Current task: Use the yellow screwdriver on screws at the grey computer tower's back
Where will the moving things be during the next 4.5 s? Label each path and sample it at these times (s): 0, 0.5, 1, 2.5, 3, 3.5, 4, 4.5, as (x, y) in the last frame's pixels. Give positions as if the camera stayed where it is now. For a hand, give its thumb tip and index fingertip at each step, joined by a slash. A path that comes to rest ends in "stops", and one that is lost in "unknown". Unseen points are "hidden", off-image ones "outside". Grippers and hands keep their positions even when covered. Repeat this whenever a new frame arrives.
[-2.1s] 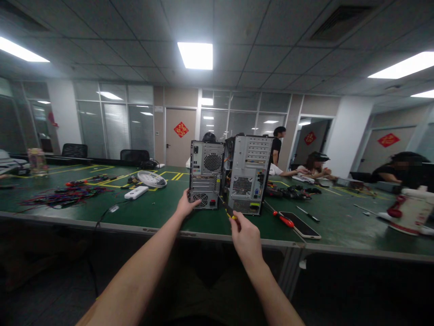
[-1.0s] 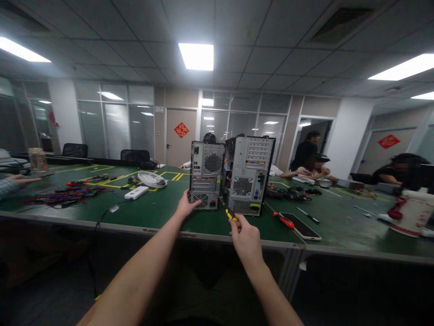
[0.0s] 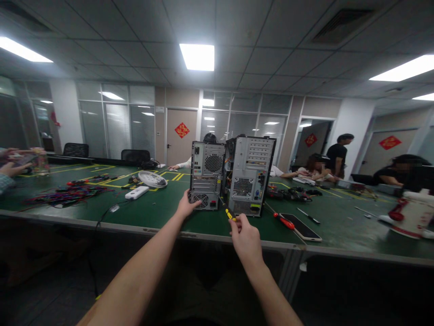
right hand: (232, 219)/(232, 224) (234, 220)/(231, 221) (232, 220)/(231, 222) (233, 219)/(231, 220) (232, 219)/(231, 220) (234, 219)/(231, 216) (233, 219)/(231, 218) (234, 220)/(231, 214)

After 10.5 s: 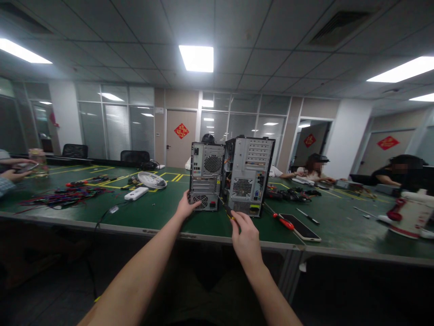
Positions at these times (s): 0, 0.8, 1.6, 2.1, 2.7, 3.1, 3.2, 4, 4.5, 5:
right hand: (235, 219)/(229, 212) (233, 219)/(231, 220) (233, 219)/(231, 220) (232, 218)/(231, 221) (232, 219)/(230, 220) (233, 219)/(231, 220) (233, 219)/(230, 218) (234, 219)/(231, 214) stops

